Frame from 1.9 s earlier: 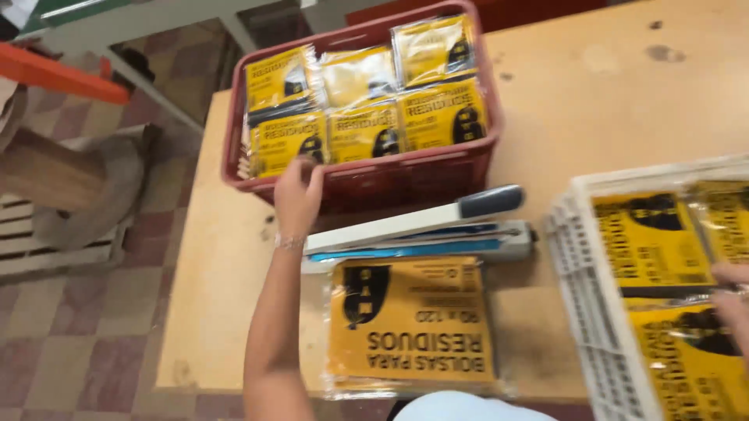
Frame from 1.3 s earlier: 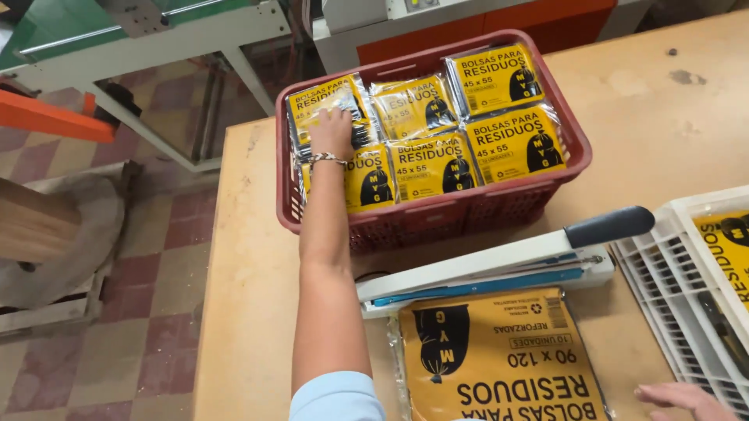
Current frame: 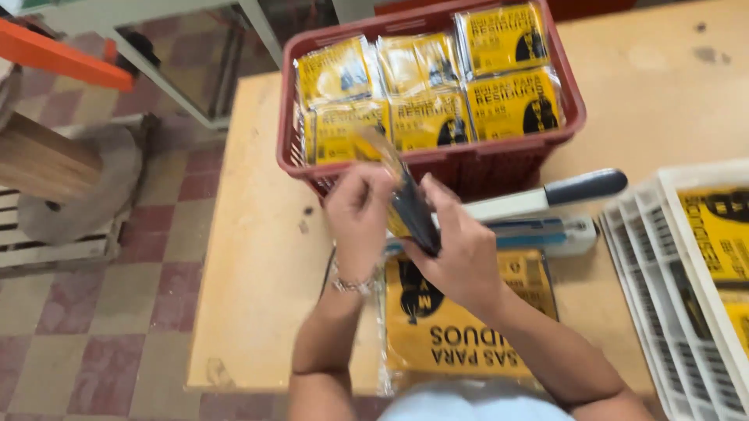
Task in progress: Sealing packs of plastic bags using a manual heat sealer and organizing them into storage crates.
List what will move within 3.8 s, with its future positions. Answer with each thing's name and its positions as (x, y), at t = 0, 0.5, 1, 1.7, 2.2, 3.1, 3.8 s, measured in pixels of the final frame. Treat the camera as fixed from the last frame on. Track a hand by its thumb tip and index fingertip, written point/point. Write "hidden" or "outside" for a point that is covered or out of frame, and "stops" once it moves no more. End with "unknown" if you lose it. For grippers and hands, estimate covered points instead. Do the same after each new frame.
small yellow pack of garbage bags: (396, 193) (467, 332) (449, 326) (368, 311) (342, 313) stops
small yellow pack of garbage bags: (404, 199) (499, 311) (497, 330) (482, 331) (477, 326) (422, 276) (421, 276)
small yellow pack of garbage bags: hidden (512, 304) (519, 320) (497, 288) (483, 278) (507, 271) (501, 278)
left hand: (393, 168)/(394, 186) (431, 312)/(400, 297) (416, 303)/(413, 300) (349, 302)/(340, 298) (434, 302)/(435, 303) (474, 296)/(451, 262) (497, 334)/(482, 278)
right hand: (400, 239)/(424, 178) (490, 320)/(494, 305) (510, 307)/(511, 294) (503, 310)/(507, 297) (506, 286)/(500, 282) (464, 294)/(467, 253) (482, 231)/(481, 216)

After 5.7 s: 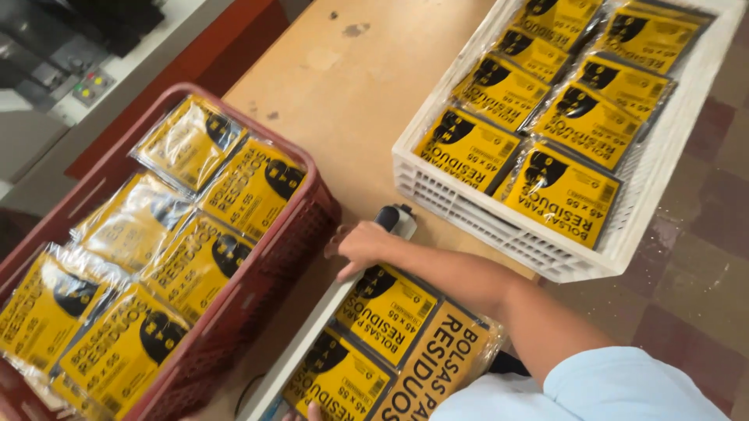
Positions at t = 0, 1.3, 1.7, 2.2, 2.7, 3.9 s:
small yellow pack of garbage bags: (337, 380) (352, 398) (382, 394) (499, 300) (569, 194) hidden
small yellow pack of garbage bags: (387, 312) (389, 317) (427, 312) (513, 262) (587, 171) hidden
left hand: (309, 385)/(284, 395) outside (359, 417)/(349, 407) (464, 314)/(434, 295) (542, 203)/(521, 194) outside
right hand: (327, 283)/(346, 262) (389, 302)/(390, 282) (438, 284)/(440, 274) (541, 248)/(531, 240) (615, 201)/(603, 169) (367, 181)/(345, 167)

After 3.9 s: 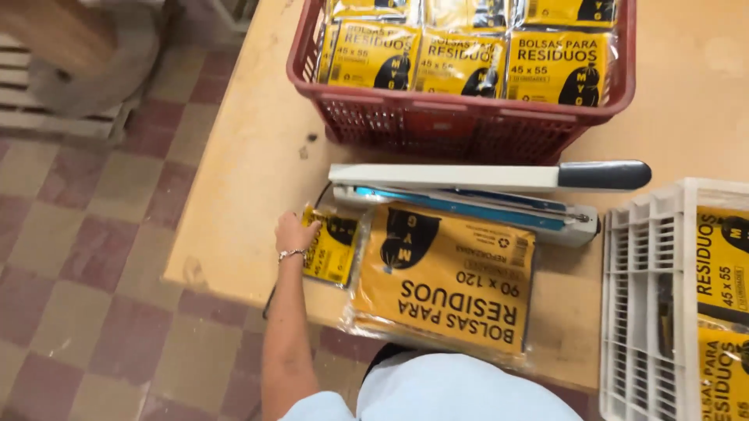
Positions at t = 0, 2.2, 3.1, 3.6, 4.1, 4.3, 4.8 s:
small yellow pack of garbage bags: (330, 247) (464, 343) (434, 245) (417, 245) stops
left hand: (320, 222)/(297, 217) (455, 302)/(457, 302) (419, 217)/(406, 207) (453, 264)/(441, 230) (465, 267)/(463, 235) (466, 269)/(464, 235) (491, 291)/(496, 243)
right hand: (656, 156)/(658, 128) (537, 271)/(537, 272) (535, 231)/(546, 222) (468, 271)/(479, 237) (476, 262)/(481, 226) (478, 257)/(484, 222) (523, 196)/(526, 194)

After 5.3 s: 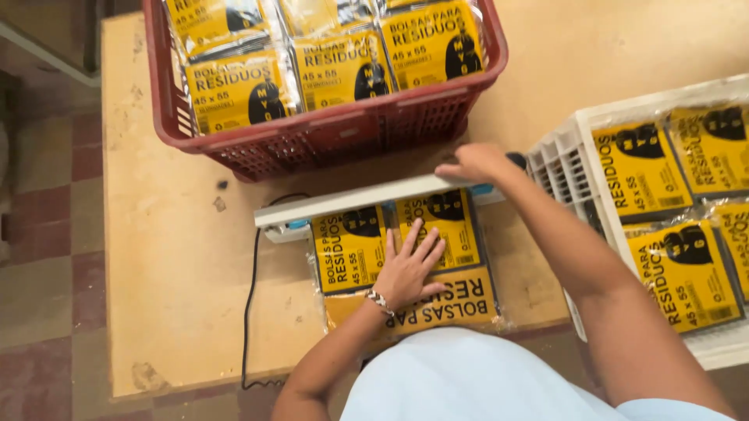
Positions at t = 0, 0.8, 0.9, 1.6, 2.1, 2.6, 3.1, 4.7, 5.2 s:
manual heat sealer with white lever and black handle: (392, 193) (393, 192) (392, 192) (391, 191) (392, 191) (390, 187) (396, 175) stops
small yellow pack of garbage bags: (438, 230) (438, 230) (438, 230) (438, 230) (438, 230) (438, 230) (438, 230) outside hidden
left hand: (451, 290)/(447, 241) (337, 251)/(310, 243) (330, 251)/(306, 246) (329, 247)/(319, 243) (330, 247)/(322, 243) (330, 243)/(318, 239) (321, 253)/(316, 247) unknown
right hand: (433, 170)/(456, 166) (431, 171)/(441, 161) (429, 171)/(446, 165) (427, 174)/(446, 163) (424, 173)/(437, 155) (426, 171)/(462, 165) (478, 163)/(477, 169) (744, 144)/outside unknown

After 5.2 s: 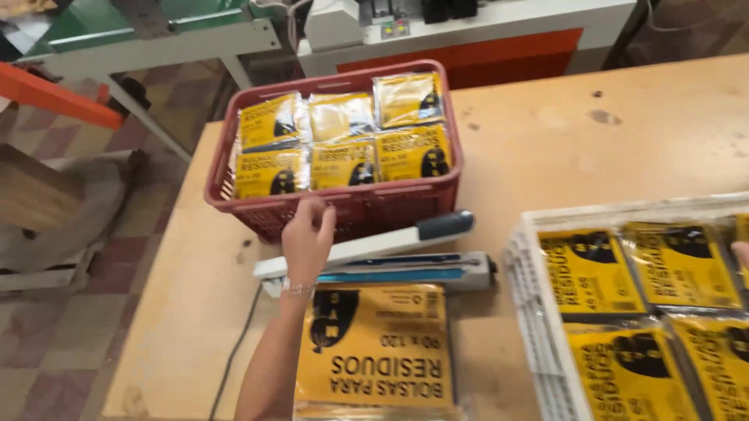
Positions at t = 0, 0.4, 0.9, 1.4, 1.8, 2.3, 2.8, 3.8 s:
small yellow pack of garbage bags: (343, 165) (343, 165) (338, 149) (349, 327) (350, 374) (336, 323) (325, 313) (324, 314)
small yellow pack of garbage bags: hidden hidden (342, 152) (368, 301) (361, 347) (405, 320) (401, 312) (404, 309)
left hand: (333, 212)/(326, 213) (333, 159)/(319, 161) (330, 162)/(318, 159) (308, 332)/(307, 319) (325, 336)/(332, 336) (316, 289)/(310, 294) (362, 328)/(348, 296) (396, 364)/(395, 308)

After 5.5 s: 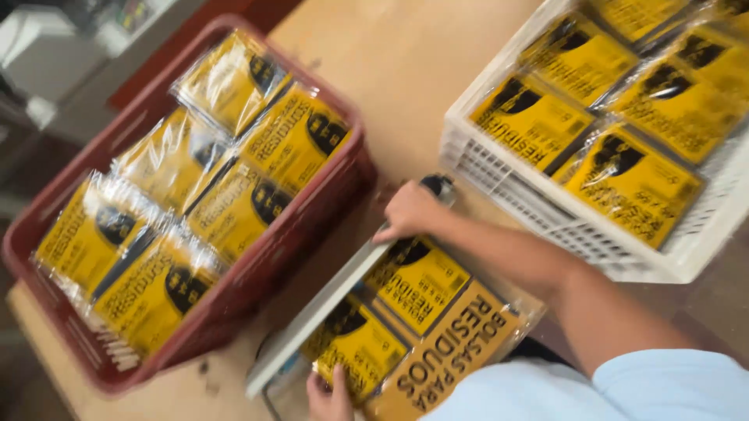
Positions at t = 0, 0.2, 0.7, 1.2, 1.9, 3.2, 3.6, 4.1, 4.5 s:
small yellow pack of garbage bags: (355, 349) (353, 351) (357, 348) (361, 346) (517, 258) hidden hidden hidden hidden
small yellow pack of garbage bags: (418, 282) (418, 282) (418, 282) (419, 281) (535, 238) hidden hidden hidden hidden
bunch of small yellow garbage bag packs: (295, 137) (295, 137) (295, 137) (295, 137) (295, 137) (295, 137) (295, 137) (314, 139) (303, 126)
left hand: (336, 371)/(323, 370) (335, 371)/(328, 372) (345, 364)/(334, 364) (351, 376)/(344, 372) (506, 288)/(474, 270) (278, 231)/(263, 227) (281, 157)/(273, 165) (280, 145)/(268, 154) (288, 147)/(265, 150)
right hand: (371, 247)/(404, 222) (371, 246)/(391, 217) (372, 241)/(398, 215) (423, 261)/(438, 225) (570, 269)/(561, 221) (543, 109)/(550, 36) (550, 271)/(540, 214) (522, 303)/(498, 267) (456, 280)/(435, 257)

